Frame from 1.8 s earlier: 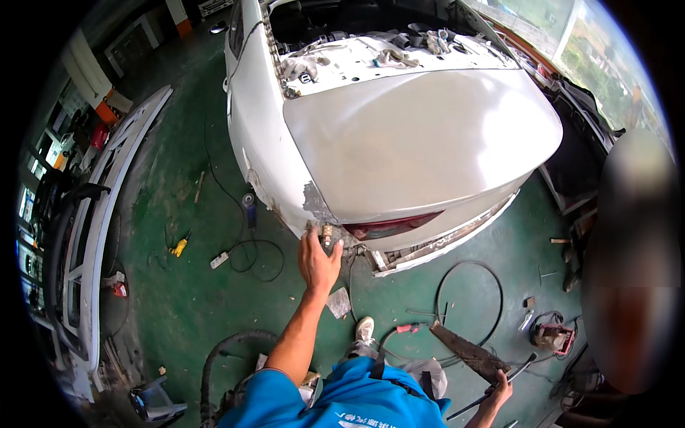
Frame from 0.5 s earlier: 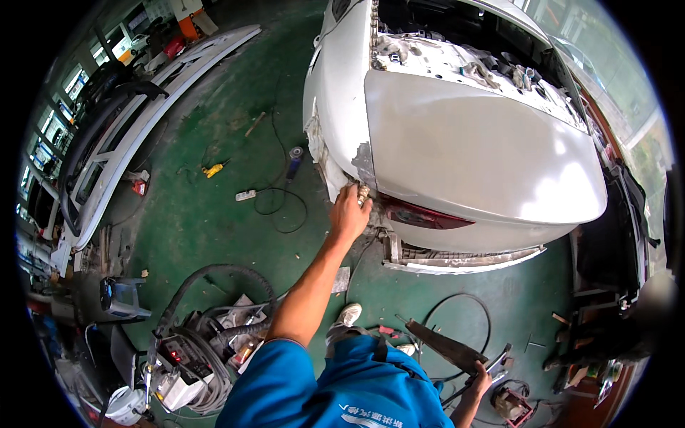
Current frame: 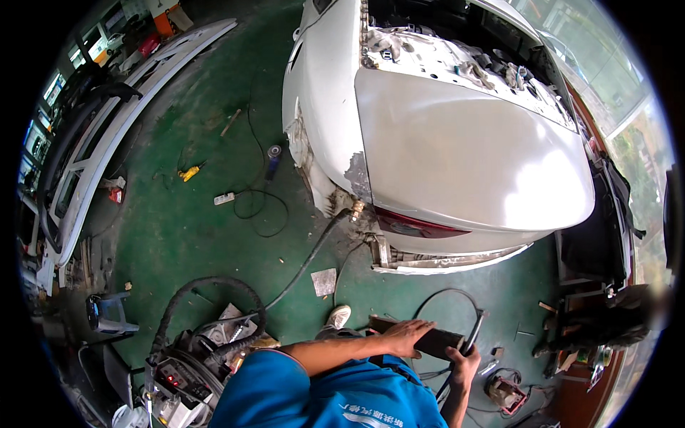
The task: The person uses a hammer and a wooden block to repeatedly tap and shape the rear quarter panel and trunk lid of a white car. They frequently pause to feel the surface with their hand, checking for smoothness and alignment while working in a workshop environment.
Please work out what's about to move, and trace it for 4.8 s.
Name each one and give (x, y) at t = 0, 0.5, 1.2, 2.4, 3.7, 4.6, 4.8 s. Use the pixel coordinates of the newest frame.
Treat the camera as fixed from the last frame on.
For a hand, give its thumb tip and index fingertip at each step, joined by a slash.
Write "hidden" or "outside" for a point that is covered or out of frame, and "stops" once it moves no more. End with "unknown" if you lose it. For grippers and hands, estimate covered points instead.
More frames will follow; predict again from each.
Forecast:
wooden block: (420, 337) (423, 335) (454, 369) (493, 327) hidden (553, 299) (554, 301)
metal body hammer: (463, 351) (473, 338) (435, 345) (489, 315) hidden hidden hidden
left hand: (418, 353)/(435, 320) (433, 352)/(442, 312) (456, 401)/(450, 351) (489, 351)/(488, 321) (535, 282)/(524, 265) (556, 296)/(542, 285) (557, 297)/(543, 287)
right hand: (450, 348)/(457, 346) (457, 343)/(466, 336) (452, 372)/(449, 353) (523, 315)/(519, 312) (551, 219)/(543, 222) (542, 226)/(536, 226) (543, 225)/(536, 227)

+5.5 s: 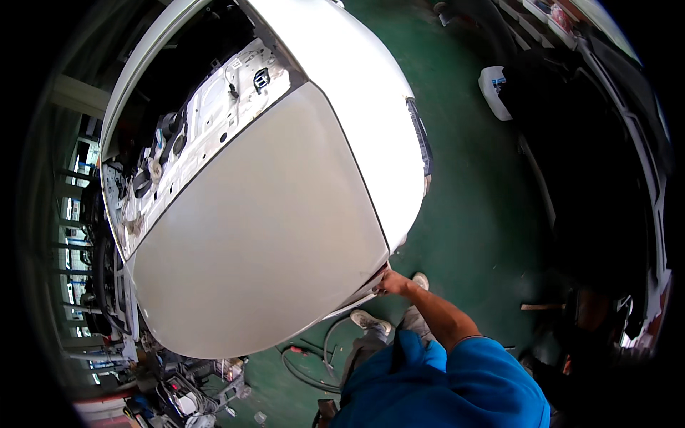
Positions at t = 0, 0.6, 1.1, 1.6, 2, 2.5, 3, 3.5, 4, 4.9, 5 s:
wooden block: (326, 411) (339, 409) hidden hidden hidden hidden (304, 381) (303, 391) (440, 336) outside outside
metal body hammer: hidden hidden hidden hidden hidden hidden (285, 382) (315, 386) (478, 278) (521, 2) outside
white car trunk lid: (262, 230) (270, 236) (270, 228) (259, 233) (244, 236) (193, 216) (133, 137) (104, 101) stops
left hand: (349, 408)/(332, 388) (359, 405)/(341, 387) (356, 395)/(337, 377) (347, 384)/(330, 364) (340, 380)/(323, 358) (326, 386)/(310, 363) (315, 398)/(293, 377) (324, 405)/(294, 370) (464, 362)/(435, 295) outside outside
right hand: (373, 286)/(371, 287) (386, 272)/(384, 268) (390, 267)/(388, 262) (424, 254)/(425, 250) (372, 307)/(379, 273) (250, 388)/(267, 266) unknown

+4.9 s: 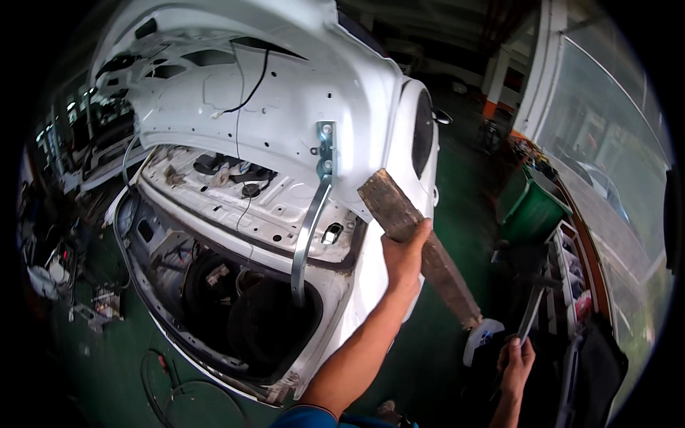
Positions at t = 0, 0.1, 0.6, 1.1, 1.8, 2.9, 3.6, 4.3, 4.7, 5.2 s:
wooden block: (420, 246) (427, 241) (448, 220) (401, 277) (443, 223) (435, 233) (438, 237) (440, 217) (458, 197) (454, 202)
metal body hammer: (527, 321) (535, 298) (447, 249) (495, 289) (499, 263) (408, 277) (352, 337) (413, 268) (378, 259) (411, 235)
left hand: (429, 222)/(421, 221) (432, 215)/(422, 216) (438, 196)/(426, 198) (370, 279)/(415, 241) (423, 200)/(426, 202) (434, 237)/(433, 228) (424, 218)/(422, 219) (437, 205)/(438, 211) (440, 174)/(443, 184) (443, 188)/(447, 194)
right hand: (516, 336)/(509, 343) (527, 315)/(519, 322) (466, 273)/(482, 257) (494, 320)/(508, 312) (499, 293)/(509, 283) (409, 293)/(426, 260) (373, 330)/(392, 317) (410, 285)/(440, 265) (389, 275)/(425, 246) (410, 250)/(444, 229)

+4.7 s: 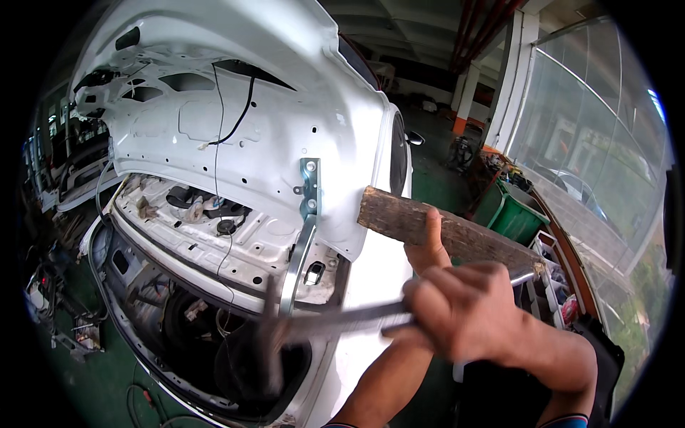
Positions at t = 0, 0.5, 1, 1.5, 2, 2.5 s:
wooden block: (447, 233) (445, 239) (452, 218) (452, 212) (443, 192) (440, 263)
metal body hammer: (380, 316) (407, 283) (400, 293) (429, 239) (451, 199) (419, 324)
left hand: (429, 212)/(431, 220) (433, 227)/(437, 231) (430, 206)/(438, 206) (435, 197)/(440, 201) (430, 187)/(441, 181) (436, 256)/(445, 258)
right hand: (392, 330)/(427, 299) (408, 298)/(441, 274) (415, 280)/(451, 257) (422, 253)/(445, 215) (438, 220)/(469, 206) (420, 332)/(456, 313)

